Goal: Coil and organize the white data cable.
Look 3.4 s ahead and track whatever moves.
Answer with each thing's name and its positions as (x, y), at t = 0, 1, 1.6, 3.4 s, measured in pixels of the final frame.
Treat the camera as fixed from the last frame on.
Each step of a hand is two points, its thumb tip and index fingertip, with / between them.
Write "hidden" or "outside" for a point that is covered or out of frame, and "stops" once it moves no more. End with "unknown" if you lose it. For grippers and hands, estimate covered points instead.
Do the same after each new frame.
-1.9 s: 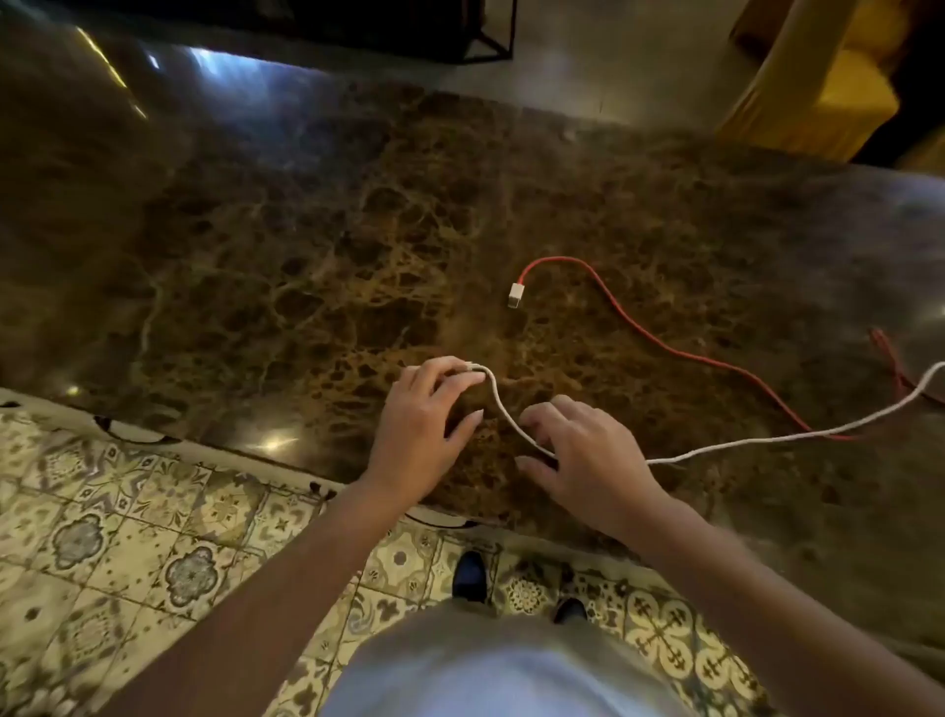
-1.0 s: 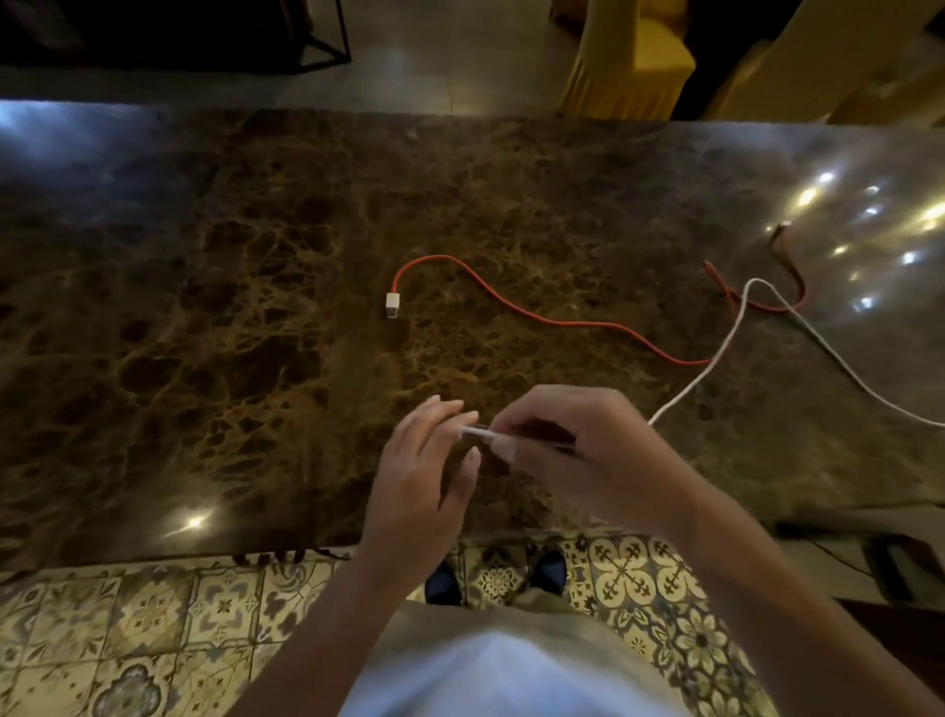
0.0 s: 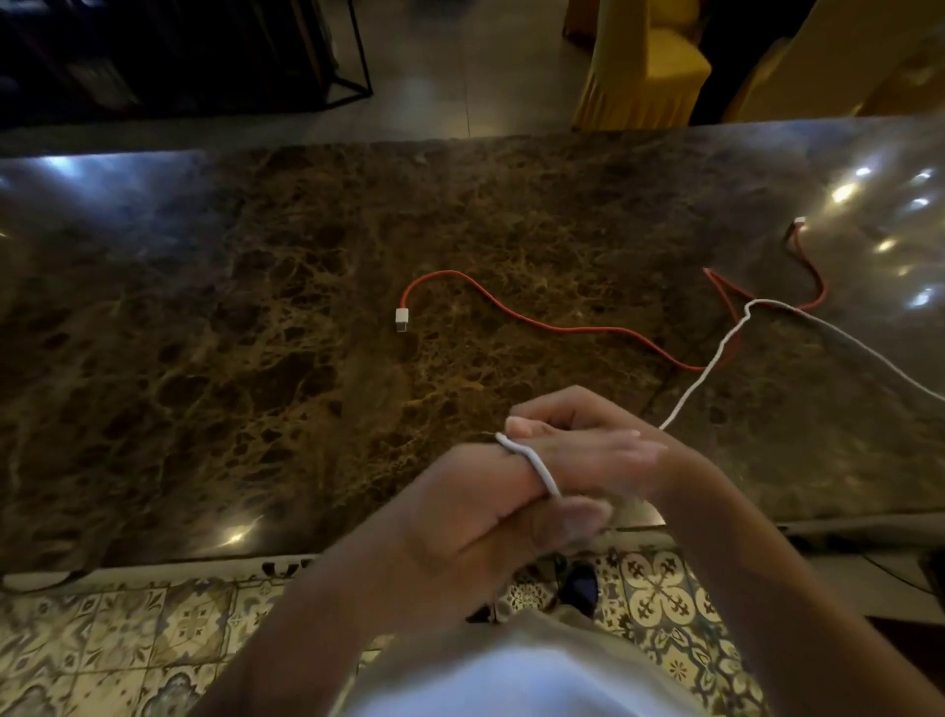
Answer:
white data cable: (700, 380) (515, 423) (570, 477) (557, 489)
left hand: (601, 496)/(641, 458) (537, 433)/(575, 454) (569, 523)/(632, 517) (567, 410)/(619, 533)
right hand: (501, 427)/(519, 463) (559, 426)/(569, 455) (543, 398)/(557, 426) (567, 390)/(566, 398)

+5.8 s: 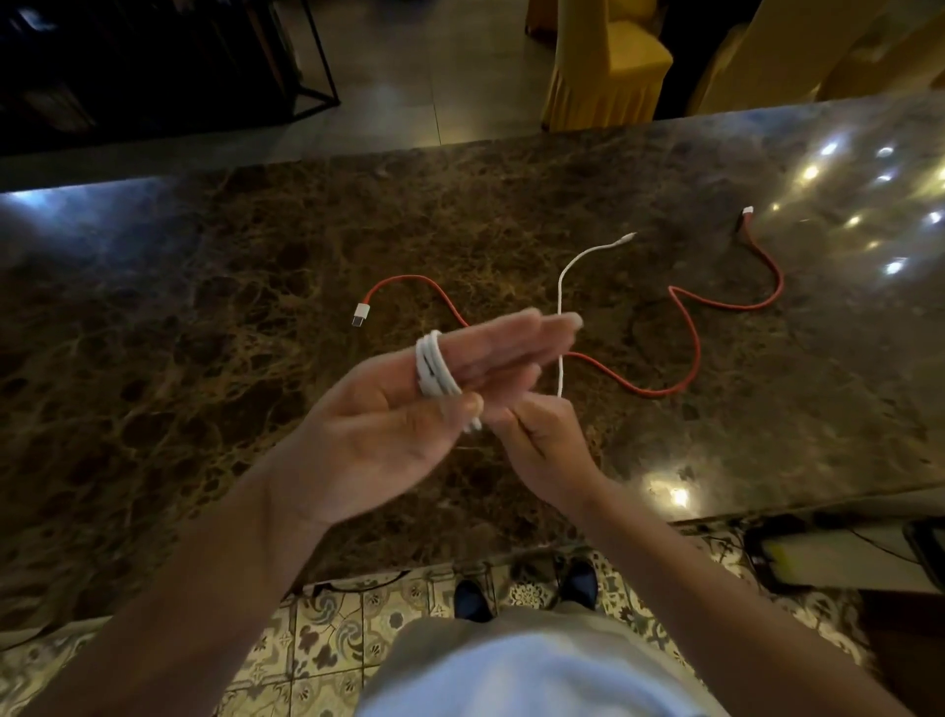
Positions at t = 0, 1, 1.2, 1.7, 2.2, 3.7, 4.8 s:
white data cable: (436, 370) (507, 434) (519, 456) (509, 361) (474, 337) (482, 341) (470, 320)
left hand: (503, 411)/(528, 359) (538, 512)/(572, 425) (548, 538)/(587, 448) (564, 454)/(608, 360) (501, 296)/(535, 297) (357, 230)/(584, 299) (471, 277)/(537, 257)
right hand: (477, 399)/(493, 438) (498, 373)/(508, 396) (508, 335)/(529, 384) (516, 372)/(515, 401) (495, 403)/(506, 429) (512, 380)/(530, 432) (516, 362)/(544, 422)

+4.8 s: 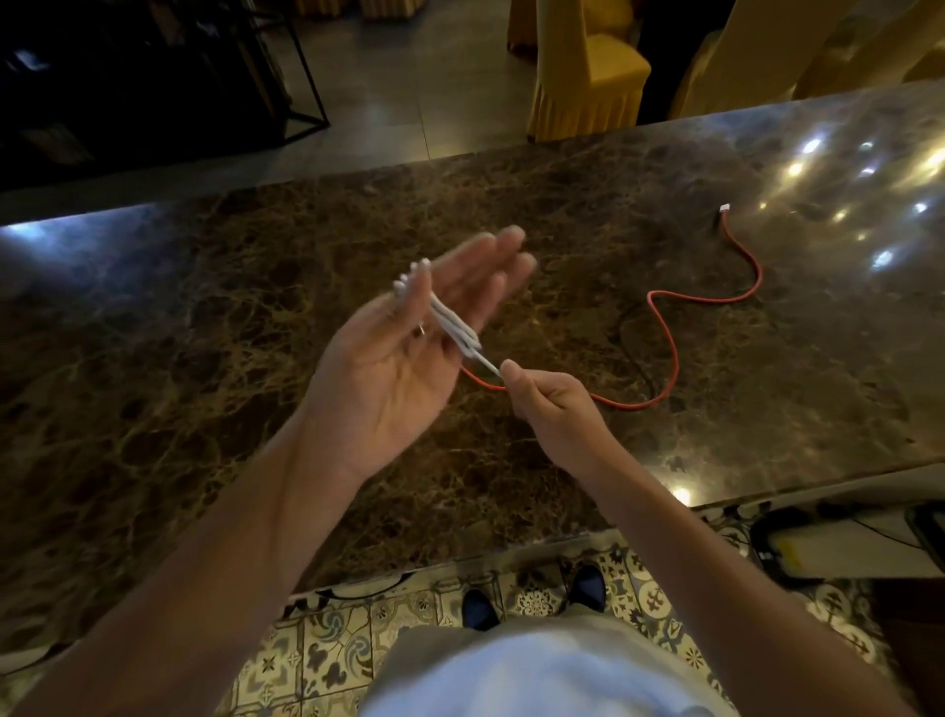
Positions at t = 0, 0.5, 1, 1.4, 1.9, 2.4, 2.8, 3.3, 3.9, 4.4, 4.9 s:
white data cable: (452, 322) (421, 310) (432, 321) (456, 329) (455, 344) (479, 345) (480, 349) (458, 349) (448, 344) (435, 343) (449, 365)
left hand: (446, 279)/(510, 259) (410, 268)/(452, 255) (357, 260)/(481, 272) (378, 260)/(520, 289) (364, 271)/(500, 294) (419, 282)/(520, 297) (394, 272)/(540, 298) (337, 279)/(503, 293) (339, 274)/(493, 290) (343, 288)/(493, 312) (358, 291)/(471, 333)
right hand: (501, 361)/(531, 419) (513, 365)/(497, 297) (560, 361)/(512, 375) (550, 300)/(503, 310) (565, 307)/(592, 274) (539, 314)/(534, 322) (503, 337)/(493, 345) (523, 352)/(517, 330) (481, 389)/(471, 338) (459, 443)/(447, 412) (440, 496)/(447, 479)

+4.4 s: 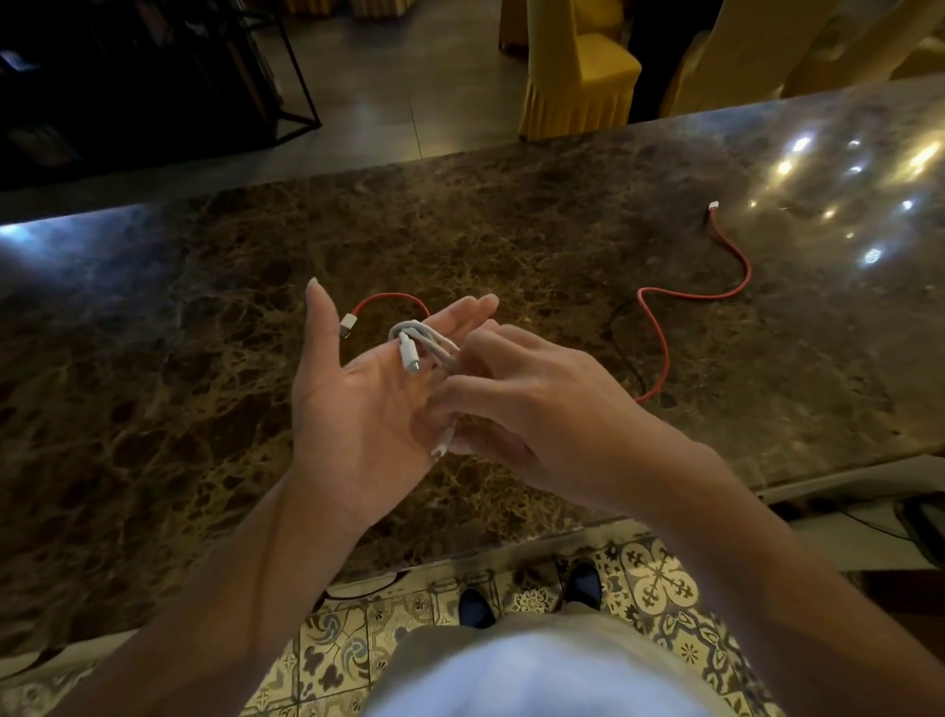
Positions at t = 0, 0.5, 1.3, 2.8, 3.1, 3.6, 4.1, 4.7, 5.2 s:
white data cable: (425, 340) (439, 361) (456, 398) (411, 360) (401, 372) (429, 391) (443, 391) (473, 411) (421, 380)
left hand: (332, 285)/(483, 309) (348, 289)/(462, 330) (494, 388)/(522, 364) (371, 326)/(417, 333) (363, 338)/(412, 346) (393, 346)/(446, 367) (380, 323)/(463, 348) (414, 340)/(529, 366) (323, 317)/(434, 325)
right hand: (450, 439)/(438, 409) (430, 491)/(438, 475) (477, 328)/(469, 356) (426, 429)/(440, 383) (418, 431)/(415, 424) (442, 417)/(455, 444) (545, 331)/(503, 357) (507, 404)/(494, 418) (487, 364)/(491, 369)

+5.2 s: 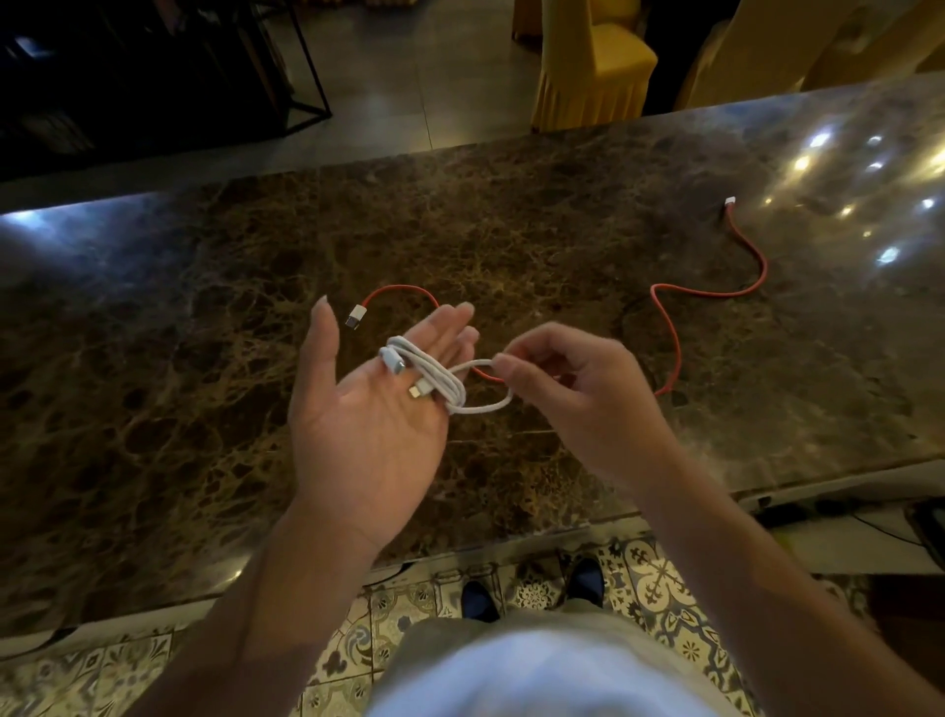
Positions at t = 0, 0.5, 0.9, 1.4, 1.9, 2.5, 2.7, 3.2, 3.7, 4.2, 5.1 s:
white data cable: (433, 373) (446, 386) (426, 374) (423, 356) (459, 376) (472, 381) (475, 383) (480, 379) (468, 353) (478, 352) (482, 396)
left hand: (336, 307)/(446, 317) (360, 320)/(476, 335) (360, 323)/(478, 345) (304, 298)/(443, 315) (339, 303)/(496, 320) (381, 305)/(515, 319) (412, 305)/(517, 318) (394, 308)/(518, 318) (372, 286)/(511, 301) (405, 278)/(518, 284) (477, 344)/(517, 399)
right hand: (499, 358)/(502, 362) (475, 414)/(450, 378) (417, 409)/(422, 374) (496, 384)/(489, 386) (487, 369)/(482, 349) (504, 394)/(473, 370) (509, 390)/(471, 369) (524, 345)/(523, 325) (475, 392)/(481, 327) (475, 410)/(464, 371) (478, 436)/(493, 322)

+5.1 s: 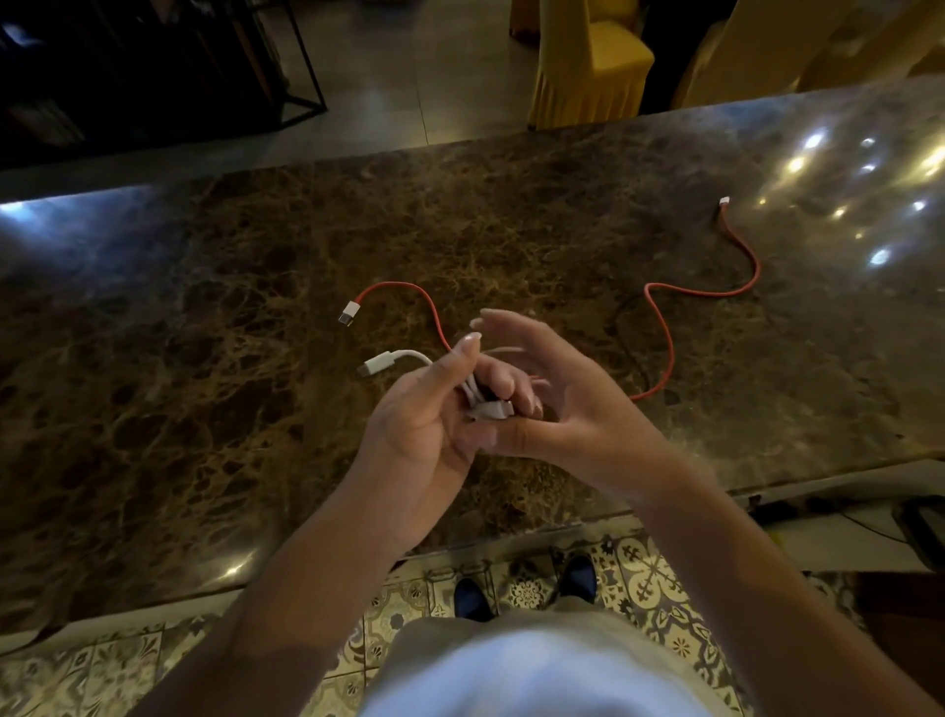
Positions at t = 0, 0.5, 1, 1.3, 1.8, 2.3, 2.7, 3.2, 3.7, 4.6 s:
white data cable: (475, 393) (479, 419) (487, 470) (506, 448) (531, 449) (522, 480) (541, 482) (586, 438) (540, 402) (533, 366)
left hand: (470, 341)/(510, 397) (517, 414)/(559, 406) (529, 485)/(581, 477) (558, 460)/(605, 448) (575, 461)/(624, 448) (573, 500)/(617, 459) (589, 513)/(629, 494) (641, 467)/(666, 484) (587, 402)/(618, 422) (555, 388)/(575, 392)
right hand: (471, 434)/(487, 320) (503, 460)/(452, 356) (491, 418)/(482, 437) (491, 403)/(501, 430) (522, 382)/(544, 406) (478, 410)/(506, 436) (496, 410)/(531, 446) (562, 362)/(578, 424) (565, 362)/(557, 402) (559, 327)/(549, 374)

